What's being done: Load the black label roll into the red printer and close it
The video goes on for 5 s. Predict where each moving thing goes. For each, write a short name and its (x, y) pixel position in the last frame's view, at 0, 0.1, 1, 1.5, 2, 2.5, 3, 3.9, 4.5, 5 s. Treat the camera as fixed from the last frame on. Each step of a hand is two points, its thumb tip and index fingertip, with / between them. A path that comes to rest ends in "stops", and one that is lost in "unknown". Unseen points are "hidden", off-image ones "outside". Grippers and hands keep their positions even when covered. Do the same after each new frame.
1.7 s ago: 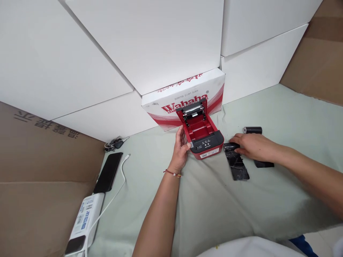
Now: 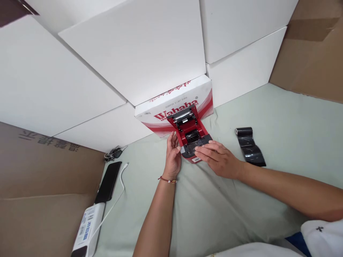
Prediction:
black label roll with long smooth tail: (248, 144) (248, 144) (248, 144) (248, 144) (248, 144) (248, 144) (248, 144) (248, 143) (206, 148) hidden
black label roll with wrinkled tail: (193, 138) (193, 137) hidden hidden (194, 138) (193, 141) (202, 138) (216, 133) stops
left hand: (181, 146)/(175, 131) (180, 142)/(173, 130) (169, 147)/(182, 145) (182, 147)/(178, 137) (184, 148)/(169, 132) (183, 148)/(176, 133) stops
right hand: (207, 157)/(193, 154) (207, 158)/(193, 154) (206, 159)/(194, 154) (207, 158)/(194, 153) (206, 158)/(194, 154) (197, 130)/(194, 133) unknown

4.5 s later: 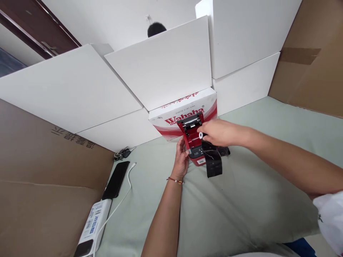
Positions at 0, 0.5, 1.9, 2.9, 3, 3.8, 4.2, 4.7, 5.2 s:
black label roll with long smooth tail: (211, 148) hidden (205, 147) (200, 141) (200, 140) (196, 143) (239, 144) stops
black label roll with wrinkled tail: (225, 151) (225, 151) (225, 151) (225, 151) (225, 151) (225, 151) (225, 151) (219, 140) (209, 143)
left hand: (189, 150)/(184, 137) (189, 150)/(185, 137) (175, 139)/(185, 138) (189, 150)/(175, 132) (190, 150)/(176, 133) (189, 150)/(184, 135) stops

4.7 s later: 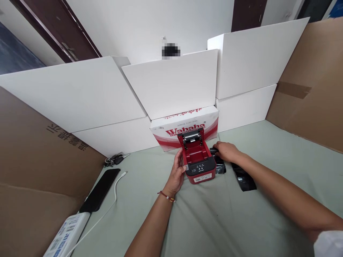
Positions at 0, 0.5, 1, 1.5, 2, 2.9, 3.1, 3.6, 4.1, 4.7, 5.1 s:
black label roll with long smooth tail: (245, 179) (245, 179) (245, 179) (245, 179) (245, 179) (245, 179) (245, 179) (245, 179) (245, 179) (245, 179) (232, 189)
black label roll with wrinkled tail: (218, 158) (208, 161) (197, 159) (196, 157) (199, 157) hidden hidden (197, 159) (197, 160) (221, 161) (221, 161)
left hand: (187, 165)/(183, 148) (187, 165)/(184, 148) (188, 166)/(185, 149) (187, 166)/(184, 149) (175, 136)/(179, 134) (189, 165)/(190, 157) (189, 166)/(176, 144) (188, 165)/(180, 145) (188, 165)/(185, 147) stops
right hand: (219, 154)/(215, 151) (209, 154)/(201, 152) (196, 153)/(193, 150) (209, 178)/(199, 171) (210, 178)/(199, 171) (211, 179)/(200, 172) (212, 178)/(201, 171) (201, 166)/(203, 170) (197, 158)/(196, 155) (223, 155)/(219, 147) (246, 162)/(240, 160)

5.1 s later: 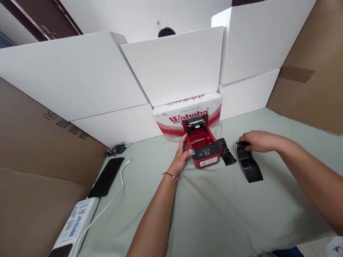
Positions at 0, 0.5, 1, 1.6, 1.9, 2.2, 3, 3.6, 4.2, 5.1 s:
black label roll with long smooth tail: (246, 156) (205, 150) (198, 150) (207, 140) (211, 138) (212, 144) (209, 141) (207, 138) (223, 142) (246, 148)
left hand: (192, 149)/(188, 133) (193, 149)/(188, 133) (193, 150)/(185, 132) (190, 147)/(188, 135) (180, 124)/(179, 119) (178, 132)/(189, 133) (193, 149)/(194, 144) (192, 150)/(180, 132) (192, 150)/(187, 134) (191, 149)/(187, 134)
right hand: (248, 146)/(241, 145) (207, 142)/(202, 140) (197, 142)/(194, 140) (213, 162)/(201, 155) (215, 163)/(203, 155) stops

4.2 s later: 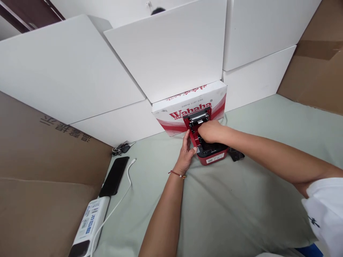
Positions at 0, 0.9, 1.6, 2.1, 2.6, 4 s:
black label roll with long smooth tail: (228, 142) (255, 149) stops
black label roll with wrinkled tail: (236, 154) (236, 154) (233, 140) (205, 138) (208, 140) hidden
left hand: (196, 147)/(190, 130) (195, 146)/(190, 130) (195, 147)/(190, 130) (195, 147)/(191, 130) (196, 146)/(191, 130) (188, 143)/(197, 146)

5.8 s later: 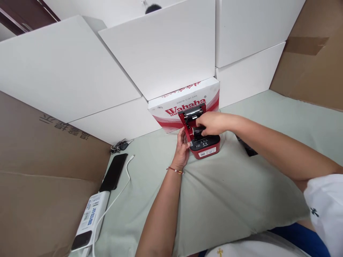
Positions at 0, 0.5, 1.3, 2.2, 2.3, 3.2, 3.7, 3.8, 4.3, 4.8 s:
black label roll with long smooth tail: (248, 148) (248, 148) (219, 138) (199, 135) (201, 134) (202, 138) (203, 137) (203, 137) (203, 137) (200, 138)
black label roll with wrinkled tail: (200, 133) (225, 135) stops
left hand: (191, 142)/(185, 128) (190, 142)/(185, 128) (191, 142)/(186, 128) (191, 142)/(186, 128) (190, 142)/(185, 128) (176, 130)/(186, 127) (186, 137)/(193, 137) (191, 139)/(193, 138) (192, 141)/(176, 126) (190, 142)/(184, 129)
right hand: (204, 134)/(201, 132) (228, 130)/(224, 129) (220, 131)/(208, 130) (211, 156)/(204, 149) (213, 157)/(206, 148) (217, 154)/(206, 149) (216, 155)/(205, 150) (215, 155)/(205, 150) (216, 156)/(205, 151) (201, 130)/(198, 129)

